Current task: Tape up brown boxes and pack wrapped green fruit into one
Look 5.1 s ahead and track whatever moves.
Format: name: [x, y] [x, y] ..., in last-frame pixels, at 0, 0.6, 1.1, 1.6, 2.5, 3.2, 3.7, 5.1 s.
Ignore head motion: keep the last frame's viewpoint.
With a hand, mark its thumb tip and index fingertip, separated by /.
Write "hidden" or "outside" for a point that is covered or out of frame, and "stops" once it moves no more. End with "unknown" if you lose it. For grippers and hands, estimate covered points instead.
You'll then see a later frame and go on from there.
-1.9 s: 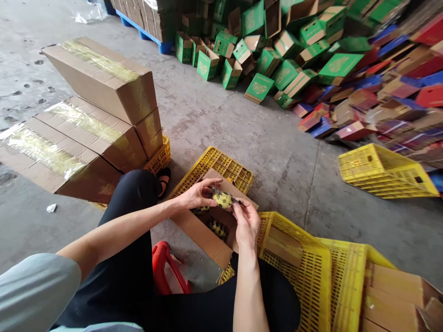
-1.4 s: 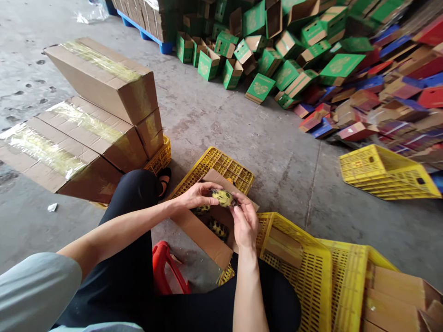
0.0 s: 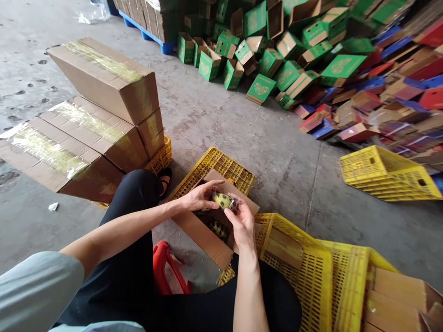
yellow-green fruit in dotted wrapper: [222, 200] [220, 204] [219, 213] hidden hidden hidden hidden hidden
left hand: [220, 208]/[225, 181] [218, 210]/[227, 189] [219, 211]/[223, 210] [219, 211]/[226, 209] [224, 205]/[228, 186] [223, 205]/[224, 196] [222, 204]/[224, 193] [223, 210]/[228, 201]
right hand: [226, 208]/[231, 194] [221, 212]/[225, 196] [223, 216]/[220, 210] [217, 227]/[210, 222] [237, 216]/[241, 195] [245, 205]/[244, 202] [241, 205]/[240, 202] [236, 203]/[234, 196]

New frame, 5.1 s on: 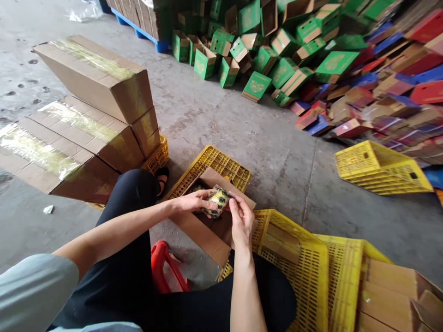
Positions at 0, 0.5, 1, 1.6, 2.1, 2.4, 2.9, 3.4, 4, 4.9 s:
yellow-green fruit in dotted wrapper: [217, 200] [223, 196] [228, 200] [226, 200] [223, 197] [221, 199] [224, 199] [222, 199] [223, 198] [225, 205]
left hand: [219, 207]/[224, 198] [220, 208]/[222, 197] [217, 194]/[213, 192] [216, 191]/[211, 192] [219, 202]/[223, 191] [218, 209]/[224, 186] [217, 201]/[221, 190] [218, 204]/[221, 190] [218, 206]/[224, 184] [217, 205]/[224, 185]
right hand: [232, 200]/[230, 193] [238, 200]/[236, 198] [244, 200]/[242, 202] [242, 200]/[239, 199] [234, 202]/[235, 193] [232, 204]/[232, 201] [238, 202]/[243, 188] [233, 204]/[234, 196] [226, 206]/[231, 193] [232, 206]/[235, 198]

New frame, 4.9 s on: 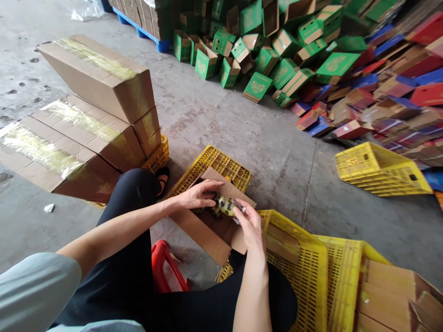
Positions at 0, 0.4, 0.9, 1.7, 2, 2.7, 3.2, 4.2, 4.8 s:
yellow-green fruit in dotted wrapper: hidden hidden hidden [221, 211] [232, 211] [222, 204] [229, 223] hidden hidden
left hand: [218, 205]/[225, 185] [211, 203]/[218, 194] [204, 202]/[215, 197] [203, 198]/[216, 195] [207, 197]/[219, 191] unknown
right hand: [233, 206]/[236, 199] [217, 217]/[209, 215] [208, 214]/[216, 203] [221, 213]/[224, 205] [233, 213]/[238, 208] [223, 212]/[229, 197] [230, 220]/[230, 210] [236, 211]/[232, 211] [246, 212]/[242, 208]

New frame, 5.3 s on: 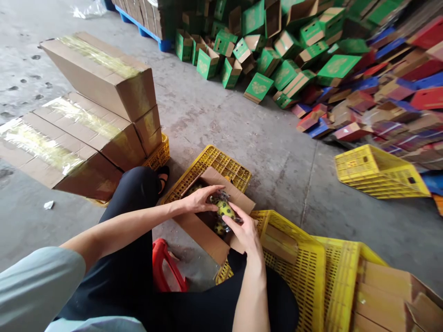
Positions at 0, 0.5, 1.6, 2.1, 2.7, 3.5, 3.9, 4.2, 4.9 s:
left hand: [218, 208]/[224, 188] [207, 192]/[218, 187] [221, 209]/[222, 197] [220, 206]/[220, 196] [204, 191]/[213, 183] [211, 197]/[222, 182] [223, 206]/[225, 195] [220, 214]/[225, 195] [220, 210]/[222, 199]
right hand: [227, 216]/[229, 202] [225, 210]/[221, 208] [233, 202]/[236, 198] [237, 203]/[240, 194] [231, 219]/[228, 218] [234, 205]/[232, 202] [235, 204]/[238, 197] [239, 204]/[238, 204] [236, 205]/[235, 198]

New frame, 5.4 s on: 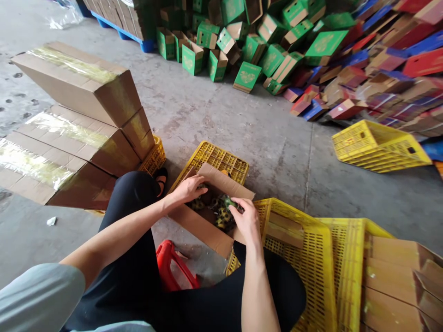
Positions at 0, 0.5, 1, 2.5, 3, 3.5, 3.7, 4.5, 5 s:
yellow-green fruit in dotted wrapper: hidden [205, 192] [215, 195] hidden hidden hidden hidden hidden hidden
yellow-green fruit in dotted wrapper: hidden hidden hidden hidden hidden [204, 200] [211, 200] [212, 199] [201, 187]
left hand: [207, 191]/[210, 183] [204, 197]/[213, 184] [215, 186]/[216, 183] unknown
right hand: [232, 203]/[230, 199] [225, 198]/[222, 193] [218, 199]/[220, 191] [216, 211]/[214, 210] [216, 205]/[212, 201] [221, 204]/[215, 197] [220, 201]/[220, 190] [220, 197]/[219, 195] [219, 209]/[217, 208]

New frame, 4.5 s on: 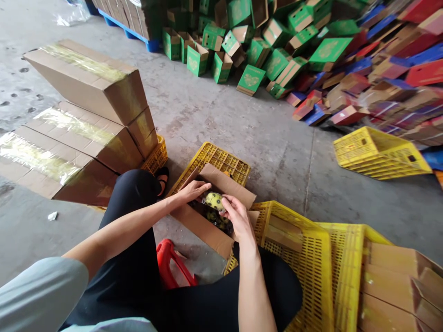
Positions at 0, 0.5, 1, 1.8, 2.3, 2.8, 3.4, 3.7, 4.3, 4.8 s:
yellow-green fruit in dotted wrapper: [215, 200] [204, 188] hidden hidden hidden hidden hidden hidden hidden hidden
yellow-green fruit in dotted wrapper: hidden hidden hidden [219, 198] [224, 200] [222, 210] hidden hidden hidden hidden
yellow-green fruit in dotted wrapper: hidden hidden hidden hidden hidden hidden [208, 192] [213, 192] [215, 194] [215, 198]
left hand: [213, 186]/[211, 191] [199, 192]/[207, 187] unknown
right hand: [223, 199]/[221, 196] [221, 210]/[218, 209] [221, 207]/[218, 203] [227, 197]/[224, 196] [227, 199]/[230, 194] [227, 211]/[219, 205] [226, 200]/[224, 194] [224, 195]/[220, 192] [225, 194]/[223, 189] [222, 197]/[221, 196]

